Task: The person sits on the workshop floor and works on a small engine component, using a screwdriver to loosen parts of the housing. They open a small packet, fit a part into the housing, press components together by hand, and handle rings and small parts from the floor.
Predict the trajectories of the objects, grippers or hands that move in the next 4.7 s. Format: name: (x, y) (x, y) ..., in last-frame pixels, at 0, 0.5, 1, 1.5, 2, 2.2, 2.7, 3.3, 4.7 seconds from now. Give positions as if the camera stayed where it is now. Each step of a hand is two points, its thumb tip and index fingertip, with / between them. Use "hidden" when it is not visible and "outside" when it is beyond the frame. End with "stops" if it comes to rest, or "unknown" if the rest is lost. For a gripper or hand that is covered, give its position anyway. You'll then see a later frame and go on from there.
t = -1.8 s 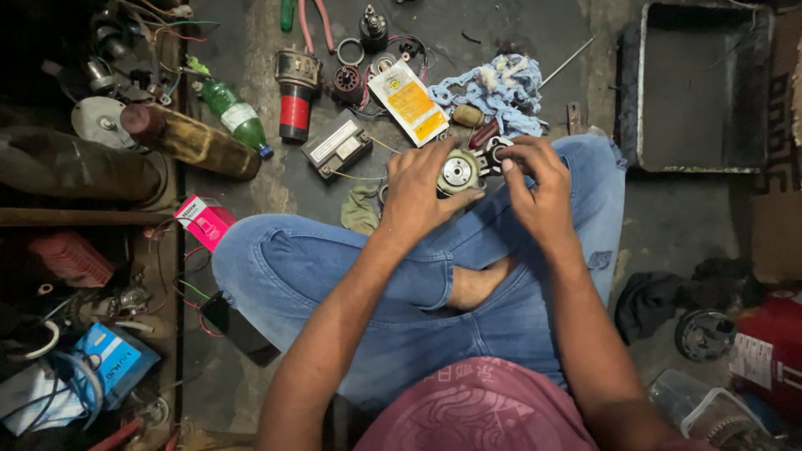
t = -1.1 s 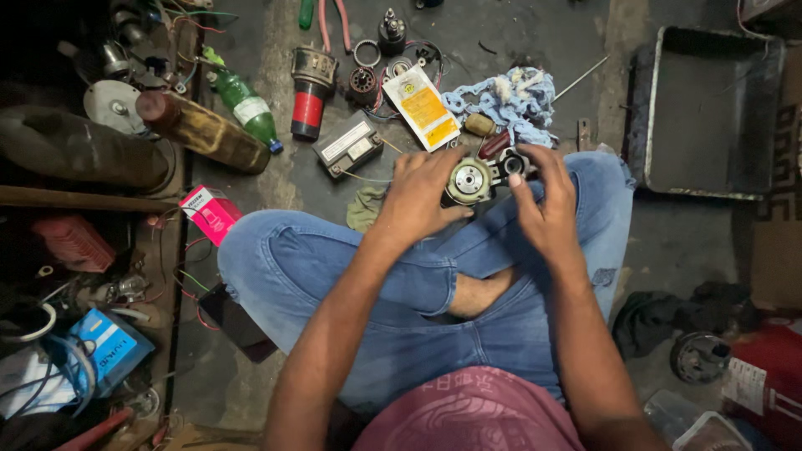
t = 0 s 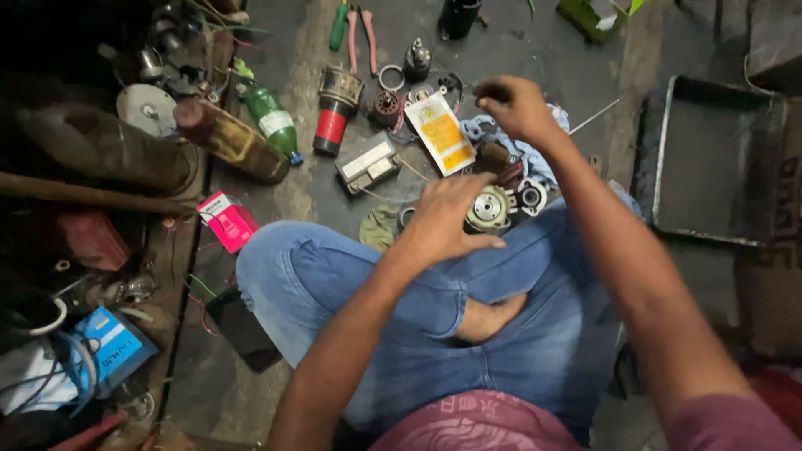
small black rubber piece: (449, 83) (448, 83) (561, 156) (512, 188) (538, 188) (529, 200) (515, 202) (512, 207) hidden
left hand: (499, 246)/(490, 174) (495, 247)/(493, 187) (502, 221)/(493, 176) (481, 194)/(480, 171) (485, 188)/(481, 167) (491, 191)/(493, 171) (492, 192)/(497, 183) (505, 194)/(491, 189) (488, 179)/(478, 196)
right hand: (476, 101)/(475, 86) (443, 96)/(435, 70) (530, 178)/(554, 137) (496, 215)/(501, 170) (526, 203)/(542, 188) (524, 215)/(540, 204) (500, 221)/(517, 212) (500, 223)/(514, 203) (503, 221)/(514, 204)

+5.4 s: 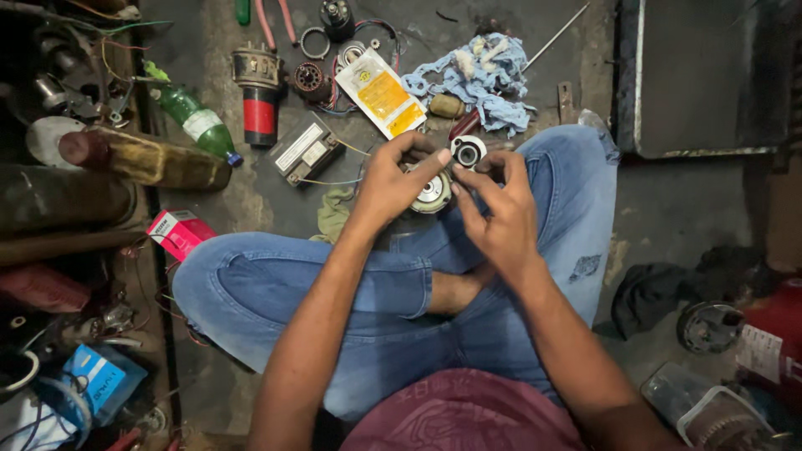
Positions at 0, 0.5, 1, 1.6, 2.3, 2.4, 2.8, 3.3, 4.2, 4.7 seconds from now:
metal starter motor housing: (431, 190) (435, 190) (440, 186) (446, 176) (447, 176) (449, 176) (429, 182) stops
white and yellow grease packet: (381, 95) (381, 95) (381, 95) (381, 95) (381, 95) (381, 95) (381, 95) (380, 96) (450, 26) (450, 26)
left hand: (445, 156)/(438, 154) (448, 155)/(444, 149) (458, 146)/(452, 138) (475, 175)/(453, 152) (473, 184)/(456, 142) (471, 185)/(460, 139) (430, 134)/(400, 106) (275, 97)/(270, 90) (324, 57)/(312, 41) (337, 37)/(313, 30)
right hand: (457, 191)/(459, 170) (465, 167)/(471, 136) (480, 152)/(480, 124) (502, 143)/(478, 128) (476, 153)/(480, 125) (477, 151)/(484, 123) (532, 79)/(523, 73) (389, 129)/(391, 81) (501, 18)/outside (519, 18)/(522, 0)

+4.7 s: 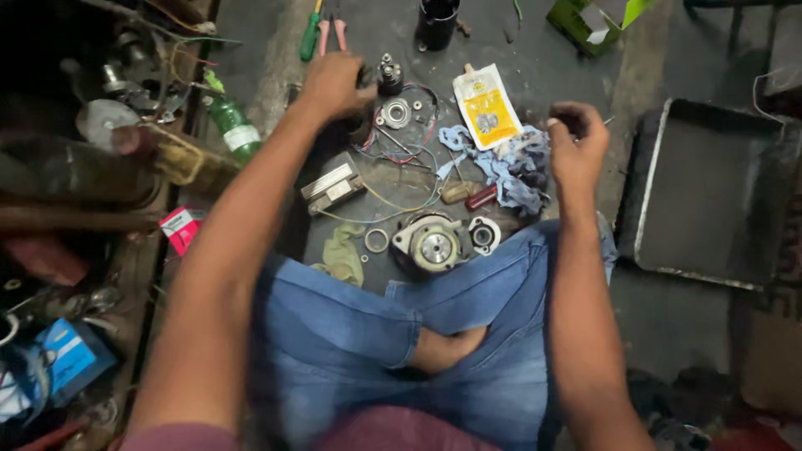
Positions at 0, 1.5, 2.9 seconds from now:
toothed metal ring gear: (365, 79) (440, 238) (447, 238)
left hand: (384, 88)/(363, 76) (431, 263)/(437, 201) (428, 258)/(448, 203)
right hand: (550, 113)/(556, 99) (474, 254)/(473, 237) (474, 254)/(479, 241)

